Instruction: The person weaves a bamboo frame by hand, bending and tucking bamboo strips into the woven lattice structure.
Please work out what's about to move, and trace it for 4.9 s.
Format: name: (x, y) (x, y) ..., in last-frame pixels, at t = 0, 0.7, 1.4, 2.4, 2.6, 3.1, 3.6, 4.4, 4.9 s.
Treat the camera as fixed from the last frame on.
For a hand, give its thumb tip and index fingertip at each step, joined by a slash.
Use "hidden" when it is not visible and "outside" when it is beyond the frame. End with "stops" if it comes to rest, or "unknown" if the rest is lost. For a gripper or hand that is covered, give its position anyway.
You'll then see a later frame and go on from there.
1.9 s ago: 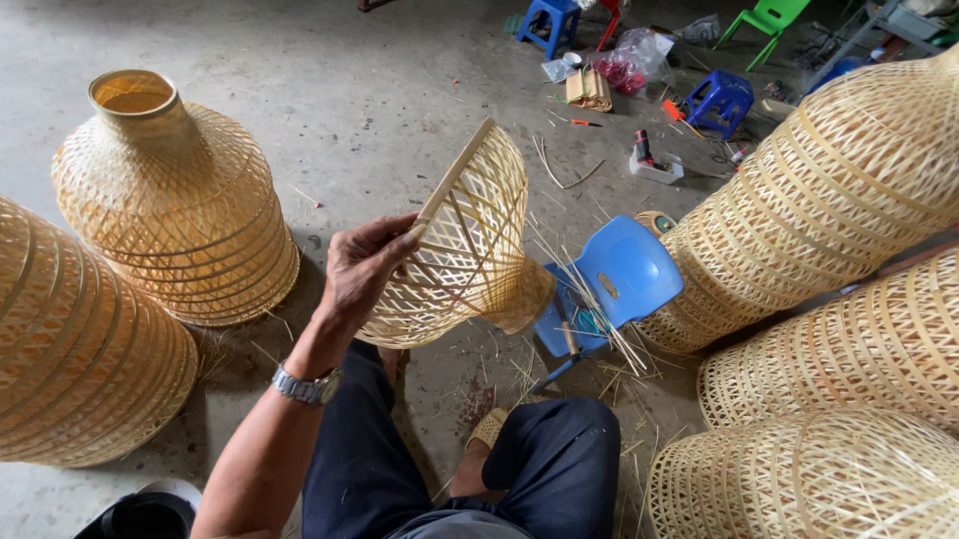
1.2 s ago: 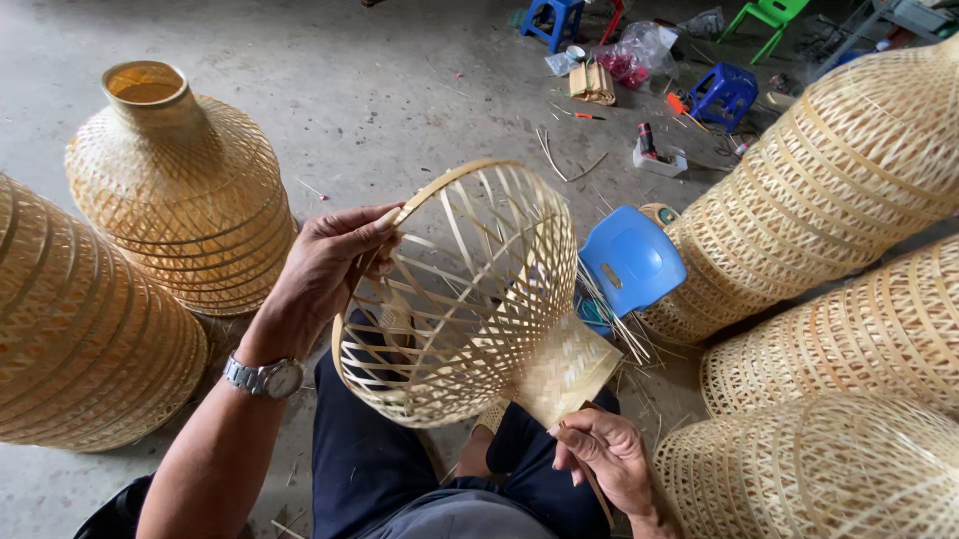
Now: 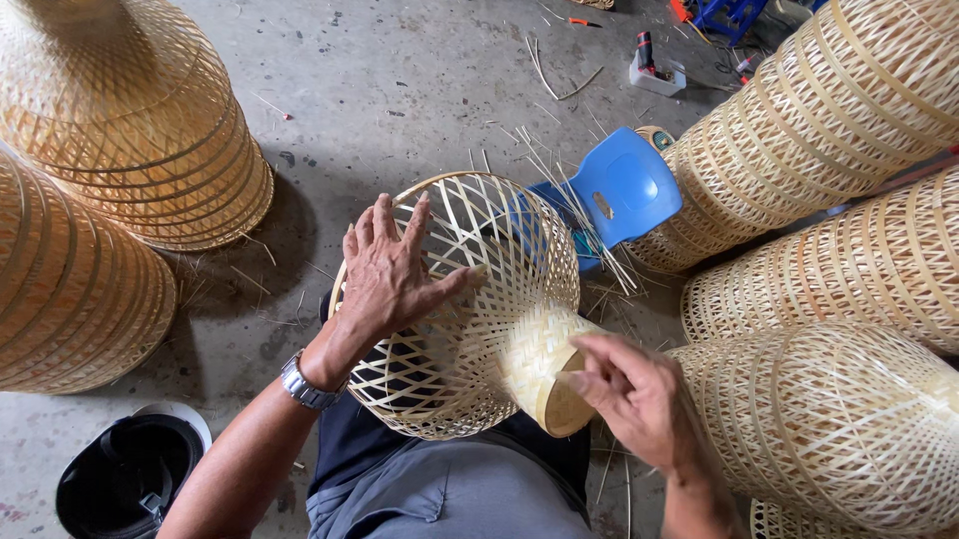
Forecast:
long thin bamboo strip: (607, 383) (604, 373) (611, 379) (620, 378) (633, 379) (665, 381) (634, 359) (615, 328) (624, 323)
right hand: (570, 374)/(562, 350) (508, 328)/(487, 308) (515, 321)/(488, 298) (566, 356)/(550, 315) (545, 343)/(532, 315) (531, 331)/(508, 318) (521, 310)/(519, 304) (534, 289)/(523, 279) (533, 299)/(516, 272)

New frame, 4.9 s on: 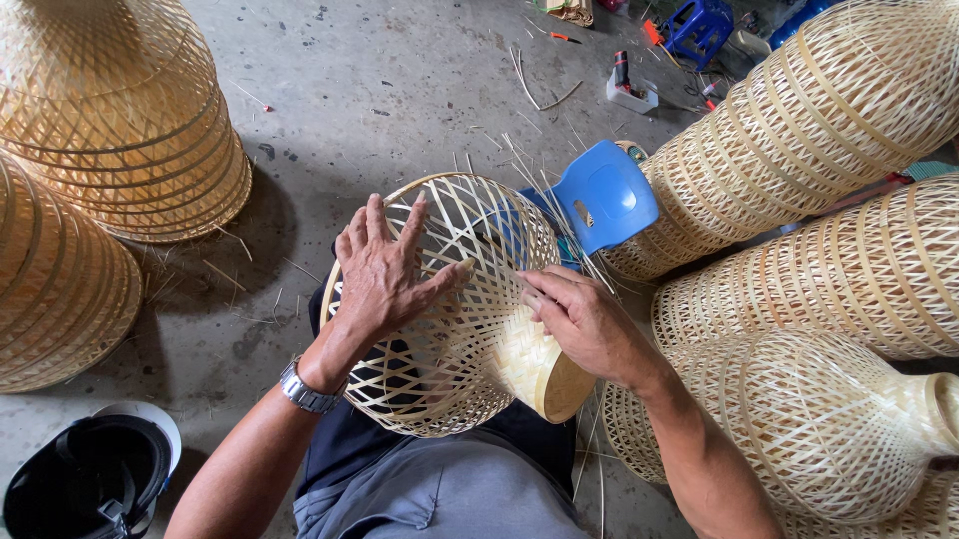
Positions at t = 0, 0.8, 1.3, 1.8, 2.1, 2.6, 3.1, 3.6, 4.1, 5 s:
long thin bamboo strip: (622, 329) (677, 404) (664, 420) (642, 427) (639, 433) (650, 287) (696, 261) (675, 281) (654, 297) (652, 293)
left hand: (463, 274)/(422, 204) (463, 272)/(422, 199) (462, 270)/(422, 198) (463, 271)/(422, 199) (463, 271)/(424, 199) (454, 283)/(452, 237) (428, 266)/(432, 264) (436, 274)/(432, 267) stops
right hand: (535, 304)/(518, 277) (517, 337)/(502, 320) (519, 340)/(506, 318) (516, 348)/(505, 321) (515, 340)/(506, 319) (486, 266)/(485, 261) (525, 265)/(535, 266) (510, 277)/(510, 273) (492, 278)/(495, 277) (519, 260)/(500, 266)

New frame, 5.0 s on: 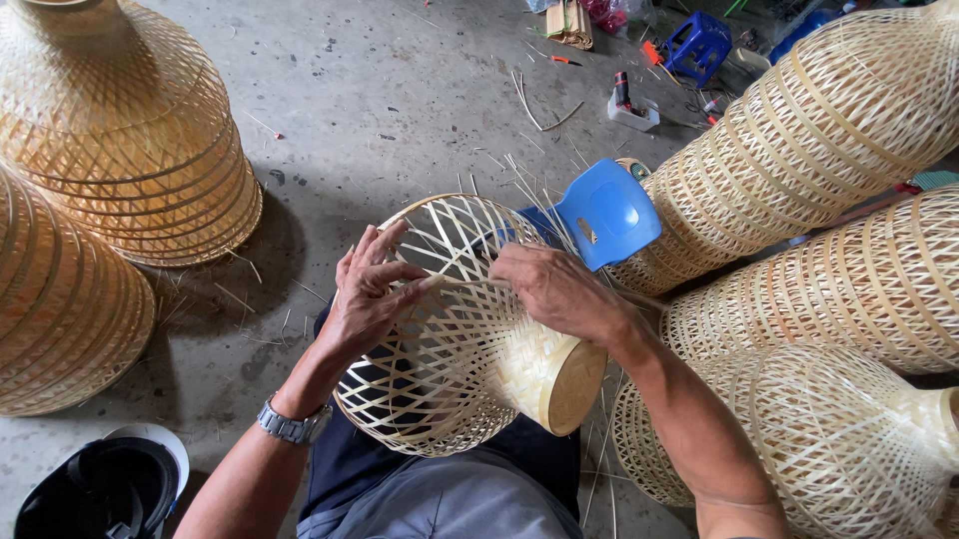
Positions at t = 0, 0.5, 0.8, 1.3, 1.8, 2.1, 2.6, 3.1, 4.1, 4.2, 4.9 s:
long thin bamboo strip: (647, 301) (653, 321) (664, 329) (651, 325) (646, 328) (673, 337) (639, 324) (617, 370) (642, 457) (639, 462) (651, 444)
left hand: (430, 290)/(432, 280) (427, 291)/(429, 281) (426, 289)/(425, 285) (429, 290)/(428, 284) (441, 305)/(439, 292) (429, 292)/(429, 283) (424, 283)/(419, 270) (437, 292)/(405, 227) (403, 265)/(382, 215) (394, 266)/(381, 215) (452, 305)/(397, 215)
right hand: (516, 272)/(497, 279) (482, 316)/(475, 309) (490, 304)/(487, 299) (503, 293)/(503, 295) (507, 264)/(509, 273) (522, 254)/(518, 266) (479, 269)/(489, 246) (556, 222)/(555, 238) (514, 369)/(502, 347) (513, 375)/(498, 351) (523, 352)/(516, 341)

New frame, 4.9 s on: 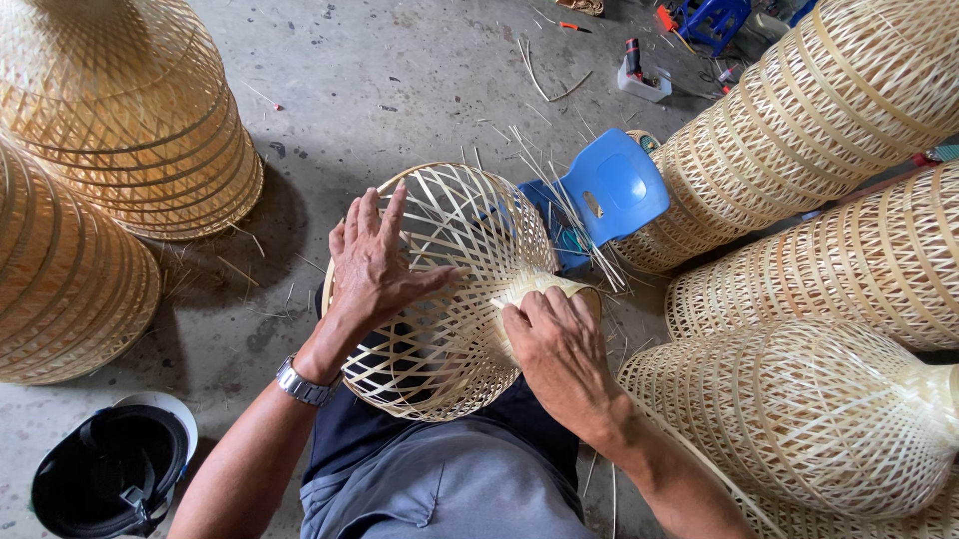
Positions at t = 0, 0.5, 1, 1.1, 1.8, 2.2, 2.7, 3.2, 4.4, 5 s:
woven bamboo lampshade frame: (453, 293) (452, 295) (451, 293) (449, 295) (447, 296) (442, 296) (442, 297) (446, 296) (476, 292) (464, 302)
long thin bamboo strip: (653, 416) (649, 416) (629, 431) (625, 433) (611, 427) (601, 424) (626, 447) (553, 402) (652, 342) (634, 357)
left hand: (455, 278)/(400, 186) (452, 277)/(399, 187) (453, 278)/(400, 186) (452, 277)/(399, 184) (450, 276)/(389, 177) (446, 270)/(382, 174) (445, 271)/(382, 179) (452, 274)/(389, 183) (345, 282)/(418, 250) (344, 324)/(388, 269)
right hand: (526, 325)/(519, 314) (519, 331)/(515, 323) (510, 335)/(507, 319) (505, 337)/(505, 317) (492, 325)/(495, 305) (482, 317)/(486, 295) (530, 357)/(551, 333) (524, 377)/(546, 362) (588, 304)/(582, 299) (544, 362)/(533, 368)

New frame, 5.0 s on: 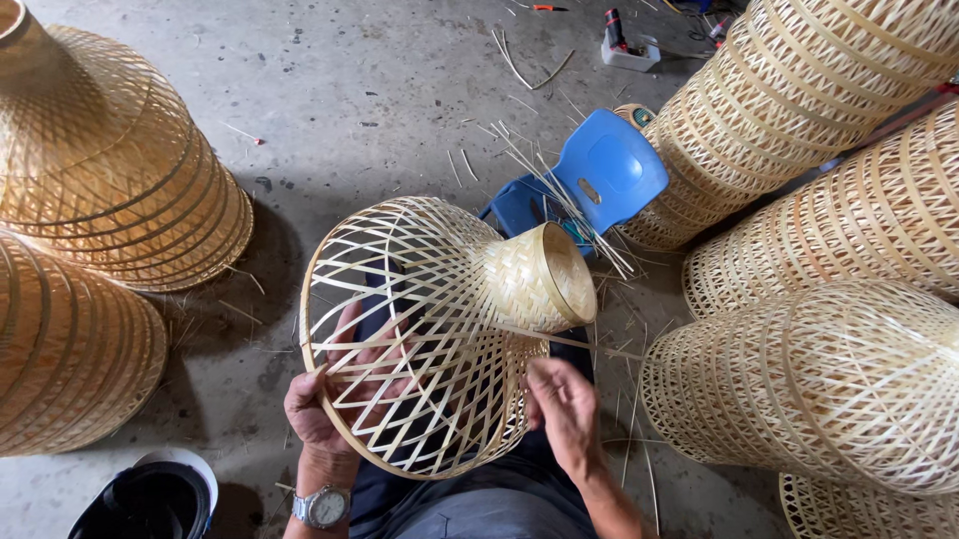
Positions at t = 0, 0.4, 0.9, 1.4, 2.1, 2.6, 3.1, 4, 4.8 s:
woven bamboo lampshade frame: (441, 326) (429, 330) (421, 328) (416, 333) (417, 339) (415, 348) stops
long thin bamboo strip: (629, 355) (628, 354) (637, 364) (638, 370) (610, 408) (567, 451) (530, 417) (581, 453) (580, 456)
left hand: (314, 374)/(358, 304) (307, 398)/(352, 317) (300, 410)/(342, 324) (286, 413)/(330, 323) (262, 356)/(320, 285) (286, 298)/(260, 246) (413, 302)/(402, 245) (412, 312)/(399, 256) (419, 324)/(400, 257)
right hand: (535, 374)/(526, 380) (554, 349)/(542, 351) (545, 352)/(533, 360) (529, 361)/(517, 370) (530, 374)/(564, 324) (510, 378)/(529, 360) (503, 395)/(536, 352) (501, 367)/(493, 342) (507, 361)/(499, 337)

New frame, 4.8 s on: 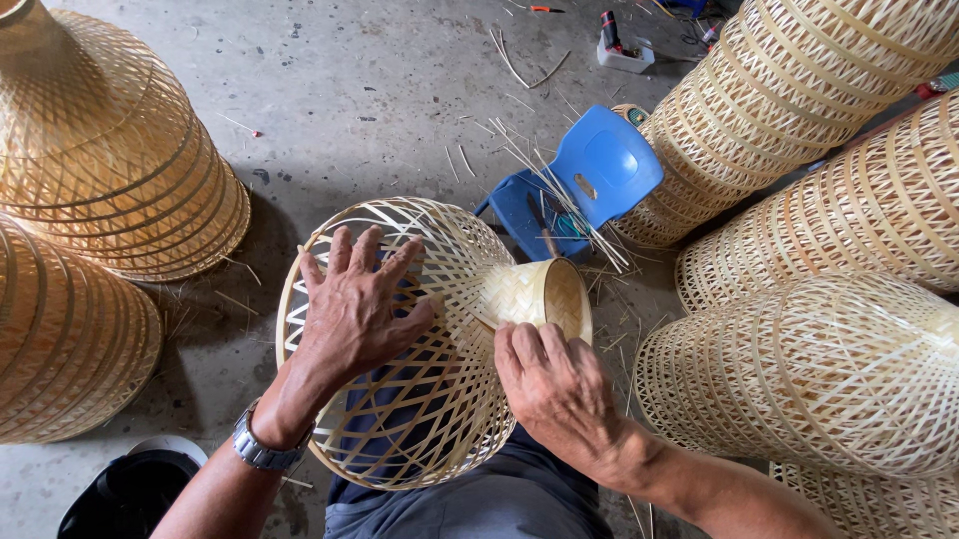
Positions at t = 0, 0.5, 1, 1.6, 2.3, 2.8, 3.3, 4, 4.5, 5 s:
long thin bamboo strip: (592, 442) (592, 442) (589, 434) (588, 429) (600, 425) (578, 409) (571, 399) (572, 398) (580, 406) (584, 415)
left hand: (432, 309)/(415, 242) (434, 312)/(418, 243) (435, 312)/(419, 245) (438, 313)/(417, 244) (439, 318)/(419, 248) (439, 320)/(420, 248) (443, 318)/(422, 246) (437, 293)/(427, 287) (433, 310)/(428, 301) (432, 308)/(437, 288)
right hand: (520, 348)/(513, 323) (513, 355)/(504, 321) (510, 345)/(502, 315) (507, 340)/(499, 315) (499, 337)/(468, 312) (511, 343)/(470, 319) (506, 339)/(475, 309) (494, 313)/(508, 269) stops

